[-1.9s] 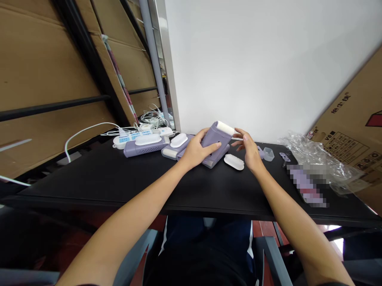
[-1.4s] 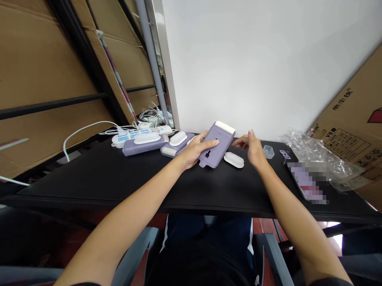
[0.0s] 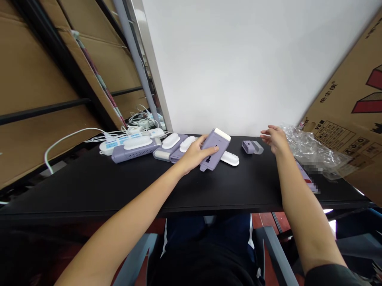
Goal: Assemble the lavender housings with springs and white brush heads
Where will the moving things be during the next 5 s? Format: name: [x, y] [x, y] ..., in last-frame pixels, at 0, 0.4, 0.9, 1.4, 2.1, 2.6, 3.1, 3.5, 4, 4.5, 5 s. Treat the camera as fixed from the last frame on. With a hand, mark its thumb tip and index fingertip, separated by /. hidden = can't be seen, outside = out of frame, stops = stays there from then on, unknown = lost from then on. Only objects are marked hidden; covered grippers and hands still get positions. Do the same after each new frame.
lavender housing with white end: [215, 149] [215, 150] [215, 151] [219, 157] [218, 156] [216, 154] [215, 153] [214, 152] [210, 150] [201, 145] [209, 146]
clear plastic cap: [257, 148] [261, 147] [242, 132] [230, 139] [227, 139] [223, 135] [220, 136] [218, 136] [211, 133] [196, 127] [197, 129]
white brush head: [230, 159] [230, 159] [230, 159] [230, 159] [230, 159] [230, 159] [230, 159] [230, 159] [230, 159] [224, 156] [227, 138]
left hand: [219, 147]/[215, 137] [220, 148]/[216, 138] [221, 149]/[216, 139] [225, 157]/[223, 145] [224, 154]/[221, 144] [222, 151]/[219, 141] [221, 151]/[218, 139] [220, 148]/[217, 138] [213, 141]/[205, 130] [194, 127]/[193, 131] [206, 130]/[205, 136]
right hand: [264, 131]/[265, 127] [257, 145]/[263, 142] [241, 128]/[243, 128] [232, 132]/[222, 138] [227, 136]/[224, 132] [225, 137]/[223, 130] [225, 138]/[222, 130] [222, 140]/[219, 130] [244, 125]/[235, 124] [222, 158]/[229, 156] [223, 139]/[231, 137]

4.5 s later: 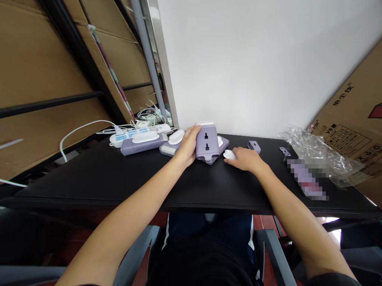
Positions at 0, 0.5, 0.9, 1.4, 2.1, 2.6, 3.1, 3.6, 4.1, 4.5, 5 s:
lavender housing with white end: [207, 143] [213, 144] [208, 141] [209, 141] [208, 150] [209, 150] [209, 153] [208, 153] [207, 156] [208, 157] [210, 147]
clear plastic cap: [205, 124] [209, 126] [208, 124] [210, 124] [211, 129] [213, 130] [215, 131] [215, 131] [216, 135] [215, 134] [204, 126]
white brush head: [230, 155] [235, 138] [220, 142] [221, 142] [216, 149] [218, 150] [216, 155] [216, 155] [216, 157] [219, 152] [214, 138]
left hand: [201, 124]/[200, 128] [213, 128]/[211, 134] [213, 128]/[212, 131] [215, 129]/[214, 133] [210, 131]/[209, 126] [212, 132]/[213, 127] [213, 134]/[215, 128] [213, 134]/[214, 127] [214, 135]/[216, 129] [215, 135]/[218, 129] [206, 128]/[206, 127]
right hand: [227, 157]/[234, 156] [229, 138]/[237, 137] [220, 142]/[224, 138] [219, 144]/[225, 138] [217, 167]/[216, 133] [215, 169]/[219, 130] [212, 172]/[209, 144] [211, 171]/[211, 142] [212, 170]/[209, 145] [215, 170]/[220, 130] [244, 134]/[243, 122]

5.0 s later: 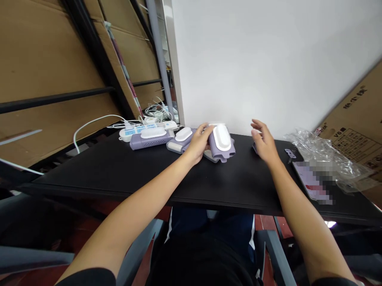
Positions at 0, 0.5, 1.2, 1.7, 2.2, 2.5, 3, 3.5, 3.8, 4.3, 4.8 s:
lavender housing with white end: [220, 145] [215, 132] [246, 167] [254, 162] [248, 163] stops
clear plastic cap: [213, 125] [224, 135] [239, 148] [240, 153] [237, 156] stops
white brush head: [222, 137] [212, 125] [244, 165] [254, 156] [246, 157] stops
small flat lavender plate: [290, 153] [290, 153] [281, 150] [263, 135] [242, 146] [230, 134] [231, 137] [232, 138] stops
metal coil spring: hidden hidden hidden [261, 125] [241, 131] [247, 133] [237, 142] stops
left hand: [214, 126]/[213, 126] [200, 125]/[200, 125] [237, 152]/[236, 145] [239, 160]/[240, 149] [232, 147]/[234, 144] [227, 136]/[223, 142] [226, 139]/[225, 143] [228, 142]/[230, 138] stops
right hand: [251, 134]/[251, 122] [295, 146]/[298, 147] [278, 152]/[281, 146] [258, 135]/[266, 131] [241, 140]/[248, 139] [241, 135]/[250, 133] [231, 145]/[232, 141] [232, 146]/[233, 148] stops

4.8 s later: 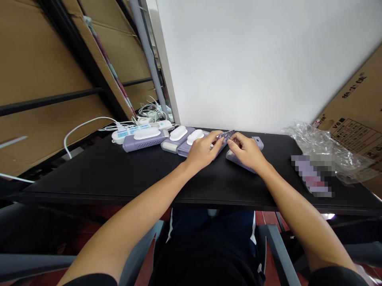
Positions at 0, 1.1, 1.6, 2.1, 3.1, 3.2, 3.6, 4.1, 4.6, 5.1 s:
small flat lavender plate: [226, 135] [226, 136] [226, 136] [228, 135] [224, 138] [224, 138] [225, 140] [225, 138] [217, 136] [209, 133]
metal coil spring: [233, 141] [232, 140] [232, 141] [233, 140] [233, 172] [240, 172] [235, 172] [221, 170] [226, 157] [231, 149]
lavender end cap: [258, 143] [258, 143] [258, 143] [258, 143] [258, 143] [258, 143] [258, 143] [258, 143] [256, 143] [256, 136]
left hand: [222, 140]/[224, 135] [222, 140]/[225, 135] [223, 141]/[226, 135] [224, 141]/[226, 135] [223, 139]/[224, 138] [223, 140]/[224, 139] [225, 140]/[227, 137] [227, 138]/[227, 138] [217, 131]/[212, 133] [213, 130]/[205, 133]
right hand: [228, 142]/[230, 145] [227, 143]/[228, 145] [227, 141]/[228, 145] [227, 140]/[229, 143] [232, 139]/[228, 139] [231, 140]/[227, 141] [232, 140]/[229, 144] [230, 138]/[232, 142] [257, 137]/[262, 141] [256, 137]/[261, 131]

